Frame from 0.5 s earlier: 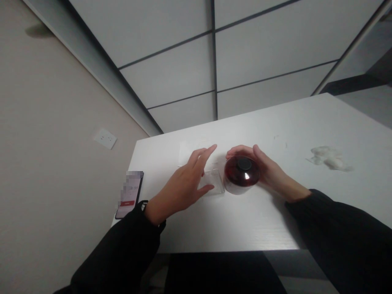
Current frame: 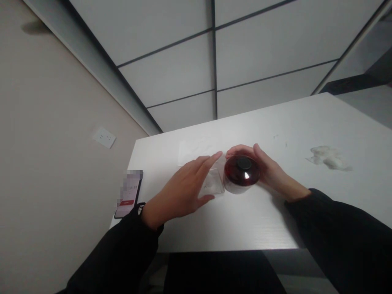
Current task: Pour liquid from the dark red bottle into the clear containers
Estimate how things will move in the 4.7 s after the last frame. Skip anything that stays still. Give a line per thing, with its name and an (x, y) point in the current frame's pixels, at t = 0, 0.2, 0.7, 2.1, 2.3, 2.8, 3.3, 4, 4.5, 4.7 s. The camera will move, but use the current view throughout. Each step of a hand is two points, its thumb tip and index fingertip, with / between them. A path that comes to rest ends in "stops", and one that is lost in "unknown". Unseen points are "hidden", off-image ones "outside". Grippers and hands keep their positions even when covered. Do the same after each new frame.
left hand: (210, 192)/(224, 155) (205, 189)/(222, 155) (210, 188)/(211, 150) (210, 186)/(208, 177) (213, 190)/(210, 174) (197, 203)/(191, 173) (195, 201)/(194, 185) (194, 200)/(189, 176) (193, 199)/(187, 175) (194, 200)/(192, 177)
right hand: (251, 141)/(230, 156) (252, 141)/(230, 156) (253, 141)/(230, 156) (253, 144)/(220, 167) (253, 145)/(222, 165) (250, 187)/(219, 158) (248, 186)/(220, 167) stops

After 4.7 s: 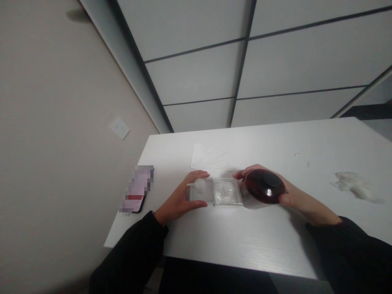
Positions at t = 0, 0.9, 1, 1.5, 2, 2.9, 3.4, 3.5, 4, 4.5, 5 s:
clear square bottle: (201, 192) (212, 191) stops
white pump top with tube: (199, 185) (192, 174) (192, 173) (191, 170) (184, 146) (204, 149) stops
left hand: (210, 206)/(208, 181) (195, 181)/(193, 167) (195, 179)/(195, 167) (192, 174)/(196, 162) (188, 150)/(182, 135) (224, 203)/(225, 160) (225, 207)/(228, 162) (225, 207)/(227, 163) (226, 208)/(228, 174) (225, 206)/(225, 181) (225, 205)/(220, 183)

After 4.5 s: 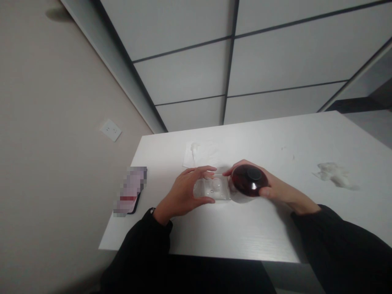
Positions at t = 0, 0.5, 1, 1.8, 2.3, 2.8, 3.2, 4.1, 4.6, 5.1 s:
small black bottle cap: (254, 174) (254, 174) (254, 174) (254, 174) (254, 174) (254, 174) (254, 174) (254, 174) (253, 163) (254, 165)
white pump top with tube: (216, 184) (216, 184) (216, 184) (216, 184) (216, 184) (210, 172) (210, 172) (205, 144) hidden hidden
left hand: (215, 202)/(214, 178) (215, 201)/(210, 180) (216, 202)/(211, 163) (216, 201)/(210, 160) (218, 199)/(218, 164) (215, 180)/(216, 165) (217, 181)/(219, 163) (211, 146)/(212, 137) (267, 177)/(272, 167) (260, 177)/(257, 164)
right hand: (257, 195)/(231, 175) (259, 196)/(231, 175) (261, 196)/(231, 175) (259, 196)/(232, 175) (261, 196)/(231, 174) (259, 194)/(231, 174) (259, 193)/(231, 173) (256, 188)/(232, 171) (256, 184)/(233, 160) (256, 186)/(234, 166)

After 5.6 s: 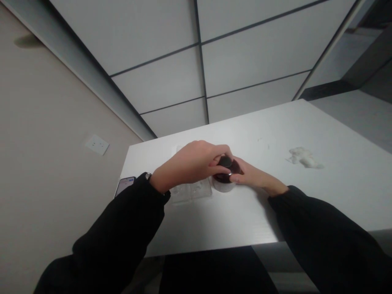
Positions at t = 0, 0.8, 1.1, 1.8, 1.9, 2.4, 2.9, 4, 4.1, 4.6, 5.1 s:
dark red round bottle: (225, 176) (234, 179) (234, 180) (233, 184) (233, 186) (237, 196) (230, 222) (220, 221) stops
small black bottle cap: (225, 162) (220, 155) (222, 157) stops
clear square bottle: (181, 194) (181, 194) (181, 194) (181, 194) (181, 194) (178, 193) (170, 202) (178, 227) (175, 227) stops
left hand: (227, 169)/(227, 165) (219, 159)/(226, 159) (219, 161)/(228, 161) unknown
right hand: (228, 180)/(210, 164) (246, 193)/(218, 176) (249, 193)/(218, 176) (247, 196)/(217, 180) (246, 196)/(217, 180) (264, 215)/(218, 194) (273, 260)/(208, 220) (240, 259)/(196, 210) stops

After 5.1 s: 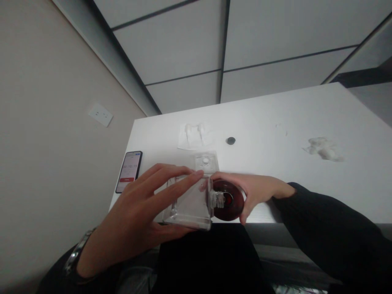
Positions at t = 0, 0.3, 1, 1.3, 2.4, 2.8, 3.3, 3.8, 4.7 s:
clear square bottle: (188, 202) (189, 202) (190, 202) (191, 201) (193, 202) (195, 201) (197, 201) stops
left hand: (193, 215)/(204, 176) (195, 216)/(203, 177) (195, 220)/(202, 178) (200, 222)/(202, 177) (200, 220)/(209, 185) (197, 219)/(210, 190) (200, 219)/(211, 190) (202, 223)/(211, 189) (206, 224)/(212, 190)

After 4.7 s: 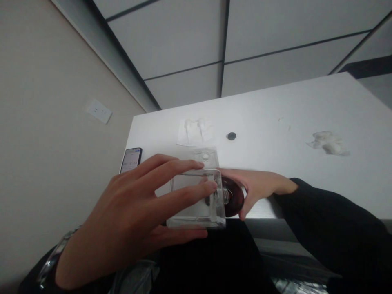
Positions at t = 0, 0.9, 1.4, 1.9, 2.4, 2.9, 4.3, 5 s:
clear square bottle: (197, 198) (201, 200) (205, 201) (210, 201) (214, 201) (224, 201) (189, 197) (177, 193)
left hand: (204, 222)/(211, 187) (211, 223)/(216, 188) (212, 219)/(221, 189) (212, 217)/(227, 189) (217, 221)/(231, 190) (223, 223)/(241, 193) (194, 223)/(194, 178) (173, 220)/(167, 172)

